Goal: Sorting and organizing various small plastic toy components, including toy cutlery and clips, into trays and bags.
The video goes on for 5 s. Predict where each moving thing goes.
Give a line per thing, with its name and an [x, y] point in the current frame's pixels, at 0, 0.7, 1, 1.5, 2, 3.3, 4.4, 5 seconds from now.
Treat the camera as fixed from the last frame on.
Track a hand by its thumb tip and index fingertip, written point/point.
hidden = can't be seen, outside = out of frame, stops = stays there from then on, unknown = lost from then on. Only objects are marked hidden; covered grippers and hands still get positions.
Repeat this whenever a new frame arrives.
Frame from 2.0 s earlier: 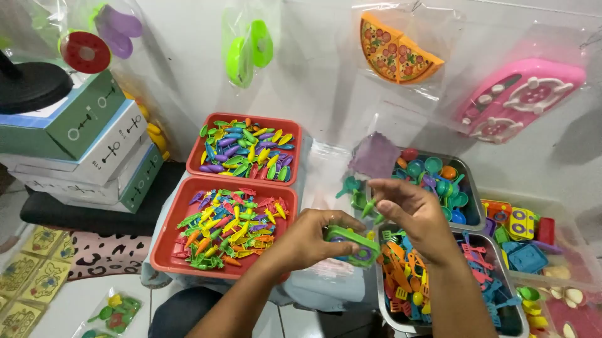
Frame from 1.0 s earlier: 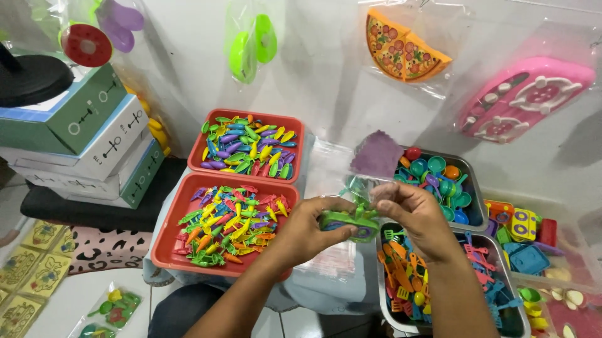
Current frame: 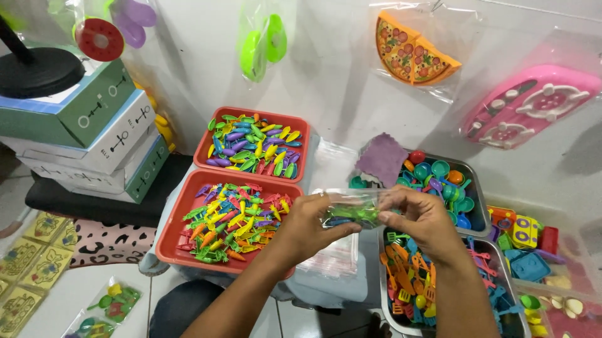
green toy stove: [352, 215] [354, 220] [357, 224] [355, 221] [357, 225] [361, 215] [366, 224] [365, 224]
clear plastic bag: [352, 207] [359, 209] [362, 203] [360, 203] [361, 210] [361, 193] [369, 209] [378, 205]
left hand: [356, 230]/[354, 206] [361, 236]/[358, 209] [357, 220]/[360, 208] [348, 203]/[362, 201] [367, 230]/[367, 204] [365, 242]/[359, 191] [359, 234]/[359, 216] [358, 241]/[357, 215]
right hand: [379, 216]/[380, 213] [374, 216]/[374, 203] [385, 208]/[386, 203] [374, 215]/[379, 202] [372, 212]/[374, 201] [391, 199]/[391, 193] [385, 212]/[383, 203] [407, 198]/[402, 179]

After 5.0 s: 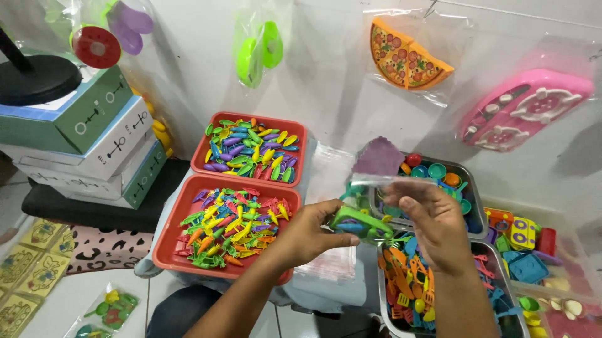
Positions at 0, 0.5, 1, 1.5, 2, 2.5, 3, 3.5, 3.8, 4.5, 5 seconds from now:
green toy stove: [361, 225] [351, 236] [335, 252] [320, 252] [324, 251] [328, 261] [326, 262] [339, 264] [347, 265] [359, 270] [336, 230]
clear plastic bag: [374, 207] [354, 199] [343, 207] [328, 207] [337, 209] [342, 222] [339, 224] [346, 222] [372, 215] [395, 227] [353, 195]
small green toy pot: hidden hidden [355, 205] [355, 211] [412, 189] [281, 235] [244, 248] [263, 242] [326, 223] [353, 247] [319, 205]
left hand: [355, 243]/[354, 217] [359, 224]/[358, 186] [342, 196]/[350, 193] [337, 198]/[346, 194] [349, 210]/[351, 200] [358, 227]/[358, 198] [359, 231]/[360, 200] [362, 235]/[367, 203] [364, 258]/[370, 194] [371, 264]/[376, 238] [337, 222]/[341, 198]
right hand: [403, 200]/[398, 181] [369, 218]/[359, 200] [384, 188]/[385, 179] [361, 202]/[362, 193] [448, 194]/[461, 179] [390, 208]/[393, 190] [368, 217]/[370, 202] [391, 239]/[389, 160] [400, 217]/[401, 209] [419, 212]/[422, 202] [379, 184]/[385, 169]

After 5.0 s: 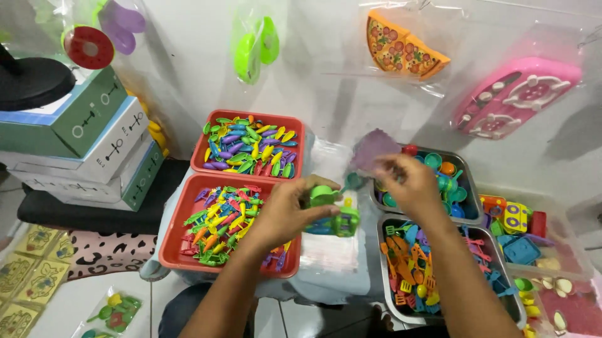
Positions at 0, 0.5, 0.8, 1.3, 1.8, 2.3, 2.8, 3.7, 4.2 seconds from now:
green toy stove: [335, 223] [327, 217] [327, 219] [340, 233] [337, 232] [337, 237] [339, 240] [348, 229] [344, 228]
clear plastic bag: [350, 188] [347, 164] [349, 158] [365, 181] [361, 182] [363, 186] [363, 186] [370, 188] [361, 181]
small green toy pot: [323, 196] [299, 200] [296, 205] [317, 232] [307, 230] [308, 231] [313, 225] [353, 209] [355, 204]
teal toy pan: [354, 181] [375, 157] [390, 140] [425, 148] [401, 169] [374, 192] [351, 228] [370, 217] [366, 212]
left hand: [336, 215]/[338, 191] [327, 219]/[329, 192] [327, 222]/[329, 193] [336, 237]/[343, 216] [333, 235]/[340, 212] [336, 237]/[344, 211] [345, 237]/[348, 210] [341, 196]/[351, 192] [335, 188]/[344, 186]
right hand: [374, 176]/[379, 162] [337, 189]/[334, 183] [415, 144]/[419, 133] [456, 154]/[493, 139] [445, 144]/[458, 123] [398, 160]/[402, 158] [452, 173]/[456, 105] [378, 204]/[373, 198] [388, 198]/[389, 178]

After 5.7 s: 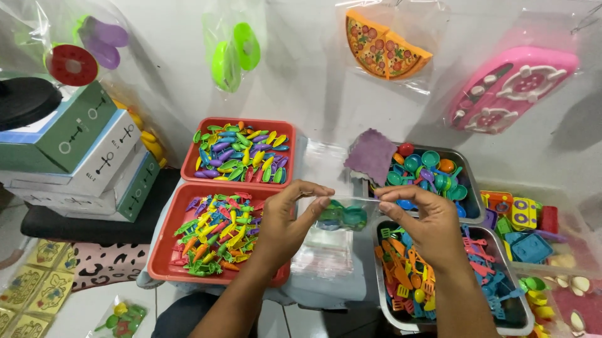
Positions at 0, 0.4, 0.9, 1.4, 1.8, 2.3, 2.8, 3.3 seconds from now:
green toy stove: [339, 222] [337, 235] [341, 250] [358, 251] [337, 217] [339, 213] [338, 212] [117, 313]
clear plastic bag: [350, 207] [346, 211] [348, 225] [361, 228] [334, 190] [336, 189] [334, 189] [93, 291]
small green toy pot: [330, 212] [325, 218] [336, 232] [353, 231] [315, 190] [322, 191] [321, 187] [133, 261]
teal toy pan: [354, 217] [351, 224] [360, 238] [381, 236] [346, 187] [351, 185] [349, 182] [168, 234]
left hand: [329, 200]/[330, 193] [323, 199]/[318, 176] [338, 210]/[333, 190] [357, 262]/[350, 250] [341, 216]/[337, 200] [342, 227]/[338, 201] [337, 220]/[335, 196] [168, 288]/[159, 264]
right hand: [380, 206]/[379, 199] [382, 209]/[385, 198] [365, 231]/[366, 203] [387, 221]/[386, 211] [449, 183]/[371, 179] [370, 222]/[367, 196] [364, 220]/[363, 193] [279, 312]/[294, 241]

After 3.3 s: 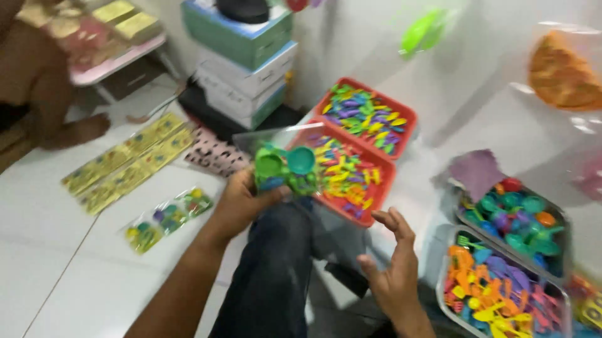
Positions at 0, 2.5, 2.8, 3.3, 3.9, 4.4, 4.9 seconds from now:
green toy stove: [287, 182] [99, 320] hidden hidden hidden hidden hidden
clear plastic bag: [282, 160] [96, 313] [96, 313] hidden hidden hidden hidden
orange toy stove: [588, 273] [588, 273] [588, 273] [588, 273] [586, 287] outside [483, 183]
left hand: [282, 196]/[282, 178] [221, 206]/[208, 187] [372, 205]/[362, 173] [450, 221]/[446, 185] [422, 231]/[422, 201] [440, 213]/[447, 185] [463, 194]/[471, 187]
right hand: [357, 257]/[390, 212] [388, 304]/[389, 262] [453, 249]/[473, 201] outside [563, 300]/[580, 286] outside [485, 186]/[493, 171]

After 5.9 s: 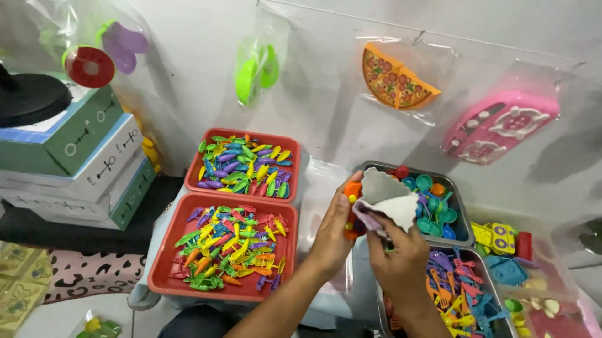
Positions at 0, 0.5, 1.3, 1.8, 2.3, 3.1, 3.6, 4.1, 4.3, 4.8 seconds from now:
orange toy stove: [354, 208] [365, 206] [346, 191] [358, 220] [356, 216] [362, 215] [378, 236] [372, 244] [377, 231] [373, 233]
purple cloth: [384, 200] [388, 225] [353, 226] [377, 216] [380, 215] [385, 218] [401, 212] [389, 216] stops
left hand: [344, 196]/[363, 174] [358, 214]/[374, 191] [346, 203]/[351, 178] [346, 202]/[369, 188] [344, 197]/[368, 182] [346, 200]/[366, 182] [374, 218]/[391, 224] [369, 214]/[380, 240] [377, 217]/[390, 220] [371, 213]/[383, 237]
right hand: [371, 232]/[372, 214] [373, 254]/[376, 237] [364, 269]/[367, 250] [373, 257]/[375, 232] [367, 258]/[367, 237] [376, 242]/[380, 228] [394, 238]/[399, 223] [383, 249]/[385, 229] [388, 243]/[393, 229] [395, 249]/[389, 226]

